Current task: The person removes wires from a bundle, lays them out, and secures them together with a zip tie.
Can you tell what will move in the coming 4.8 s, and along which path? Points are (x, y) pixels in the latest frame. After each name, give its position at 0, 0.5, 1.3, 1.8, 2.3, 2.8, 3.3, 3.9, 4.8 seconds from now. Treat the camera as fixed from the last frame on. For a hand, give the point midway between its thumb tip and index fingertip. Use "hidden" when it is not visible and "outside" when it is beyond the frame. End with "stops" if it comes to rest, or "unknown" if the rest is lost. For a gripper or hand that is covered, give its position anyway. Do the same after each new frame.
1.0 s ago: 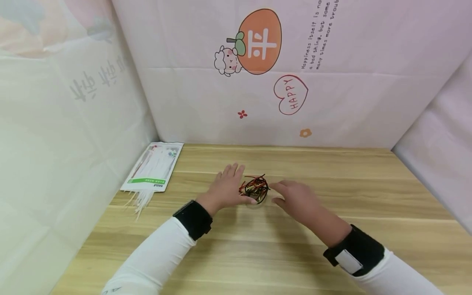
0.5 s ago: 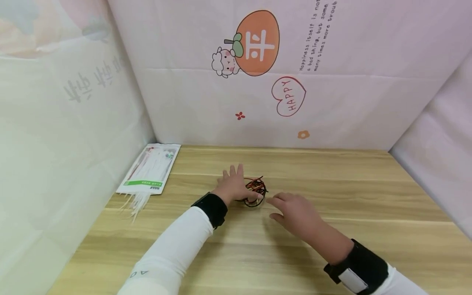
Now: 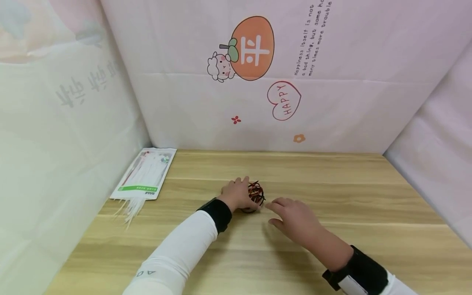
tangled bundle of red, yellow and black wires: (255, 194) (259, 193) (257, 186) (253, 189) (254, 192) (254, 189) (252, 197) (252, 201) (244, 213)
left hand: (259, 191) (259, 199) (259, 191) (254, 192) (256, 191) (260, 187) (263, 190) (270, 187) (264, 193)
right hand: (272, 214) (278, 211) (283, 204) (280, 194) (270, 187) (263, 198) (265, 194) (265, 197) (267, 192)

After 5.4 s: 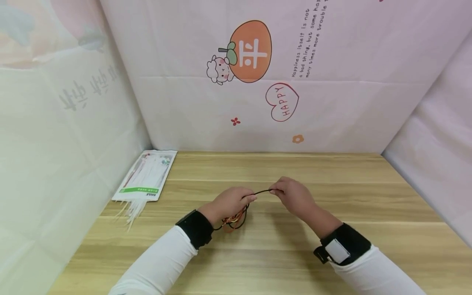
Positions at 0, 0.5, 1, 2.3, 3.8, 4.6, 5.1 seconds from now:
tangled bundle of red, yellow and black wires: (235, 218) (231, 217) (229, 213) (228, 217) (222, 211) (222, 210) (215, 214)
single black wire: (258, 193) (259, 190) (261, 188) (265, 188) (268, 182) stops
left hand: (257, 201) (251, 201) (254, 197) (246, 199) (235, 199) (234, 198) (232, 200)
right hand: (276, 192) (279, 189) (285, 186) (293, 185) (313, 178) stops

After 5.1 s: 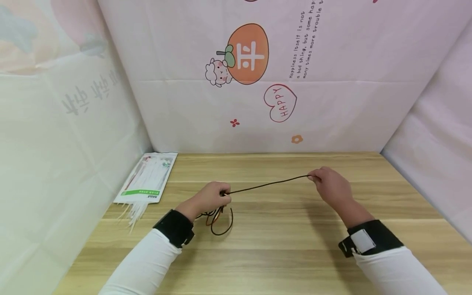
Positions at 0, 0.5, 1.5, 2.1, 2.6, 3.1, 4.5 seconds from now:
tangled bundle of red, yellow and black wires: (215, 214) (209, 218) (206, 214) (204, 213) (202, 213) (204, 212) (204, 202)
left hand: (232, 200) (230, 205) (224, 200) (219, 199) (222, 200) (221, 199) (216, 184)
right hand: (314, 178) (318, 177) (321, 176) (324, 175) (326, 175) (328, 175) (334, 179)

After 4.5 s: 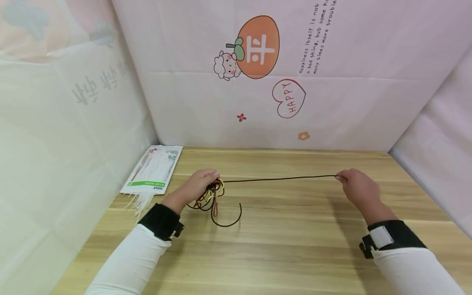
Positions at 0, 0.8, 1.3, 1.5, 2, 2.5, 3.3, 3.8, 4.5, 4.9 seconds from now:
tangled bundle of red, yellow and black wires: (209, 196) (214, 200) (212, 209) (210, 209) (207, 210) (203, 213) (195, 212) (192, 211) (186, 211) (183, 209)
left hand: (222, 179) (226, 185) (226, 197) (225, 196) (228, 197) (226, 205) (217, 201) (214, 199) (205, 202) (204, 200)
right hand: (341, 178) (349, 179) (350, 178) (349, 177) (345, 176) (348, 175) (360, 177) (364, 177) (370, 179) (373, 178)

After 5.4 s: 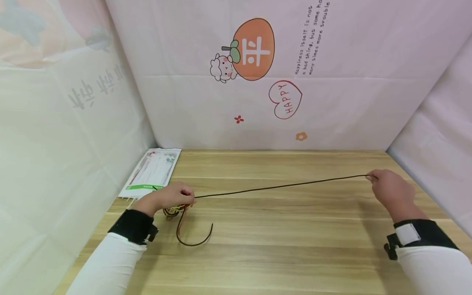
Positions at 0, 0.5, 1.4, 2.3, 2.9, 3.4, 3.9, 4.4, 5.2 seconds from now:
tangled bundle of red, yellow and black wires: (177, 211) (174, 211) (169, 215) (166, 215) (169, 214) (171, 215) (169, 216) (166, 219) (163, 225)
single black wire: (281, 186) (282, 186) (283, 188) (284, 187) (287, 185) (290, 186) (292, 188) (295, 186) (298, 192)
left hand: (196, 204) (198, 202) (192, 207) (190, 207) (193, 205) (192, 205) (193, 206) (190, 204) (192, 213)
right hand: (373, 177) (376, 178) (382, 176) (387, 176) (394, 172) (402, 175) (404, 179) (411, 176) (415, 180)

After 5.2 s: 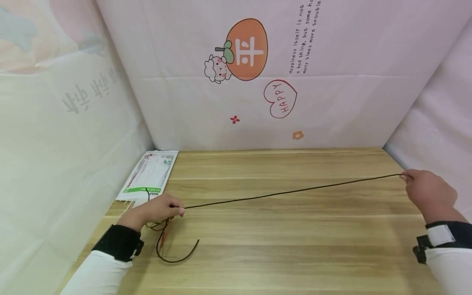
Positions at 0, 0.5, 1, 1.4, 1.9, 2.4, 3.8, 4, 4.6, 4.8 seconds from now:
tangled bundle of red, yellow and black wires: (161, 226) (161, 228) (162, 228) (157, 232) (158, 233) (161, 237) stops
single black wire: (294, 191) (295, 194) (296, 192) (300, 192) (300, 194) (302, 193) (279, 184) (276, 186) stops
left hand: (188, 214) (184, 219) (184, 218) (186, 215) (183, 215) (188, 211) (185, 185) stops
right hand: (411, 177) (417, 177) (422, 176) (431, 178) (433, 181) (431, 183) (384, 181) (378, 183) stops

